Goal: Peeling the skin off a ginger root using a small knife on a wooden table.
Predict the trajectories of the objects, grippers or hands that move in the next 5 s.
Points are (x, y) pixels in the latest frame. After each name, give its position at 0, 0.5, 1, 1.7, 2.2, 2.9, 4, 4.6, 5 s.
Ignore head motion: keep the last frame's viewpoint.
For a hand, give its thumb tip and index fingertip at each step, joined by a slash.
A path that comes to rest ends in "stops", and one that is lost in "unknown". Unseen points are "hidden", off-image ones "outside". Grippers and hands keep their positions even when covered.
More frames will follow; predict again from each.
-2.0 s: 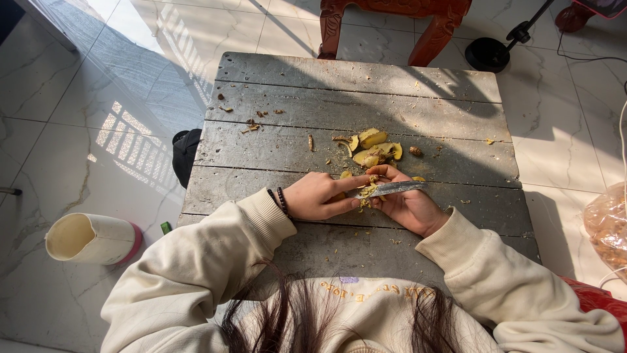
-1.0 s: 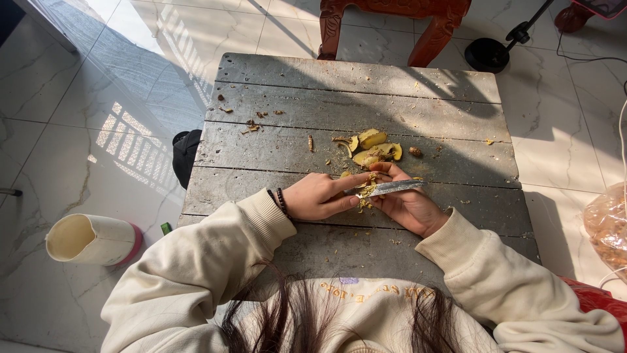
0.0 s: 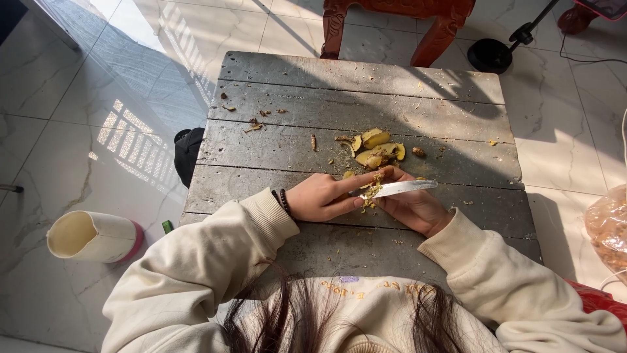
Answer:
small knife with yellow handle: (374, 192) (373, 195) (373, 196) (373, 188) (371, 184) (372, 179) (371, 186) stops

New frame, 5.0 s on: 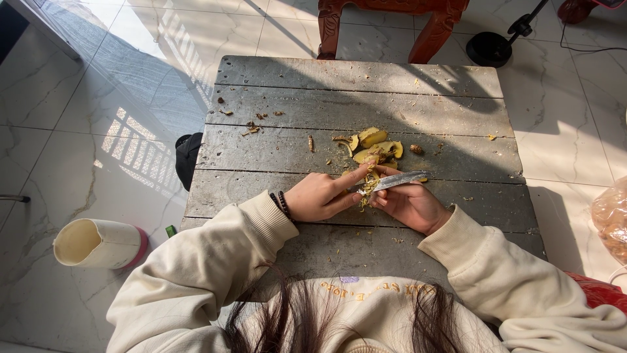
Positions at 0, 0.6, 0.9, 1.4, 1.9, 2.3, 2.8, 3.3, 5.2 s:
right hand: (387, 185)/(370, 168) (385, 185)/(371, 174) (383, 181)/(375, 180) (385, 186)/(370, 170) (384, 183)/(375, 182) (384, 185)/(371, 174) (384, 184)/(370, 170) (383, 182)/(375, 180) (384, 183)/(365, 166)

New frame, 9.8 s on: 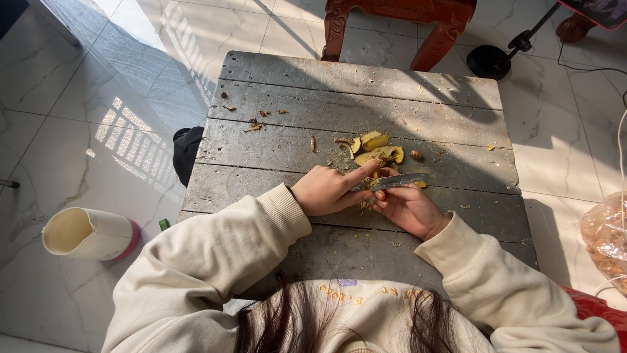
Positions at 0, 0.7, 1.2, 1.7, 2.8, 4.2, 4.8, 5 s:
right hand: (387, 188)/(378, 172) (384, 186)/(377, 175) (384, 187)/(379, 184) (386, 191)/(378, 177) (384, 189)/(376, 180) (384, 188)/(375, 180) (383, 187)/(382, 189) (382, 186)/(380, 186)

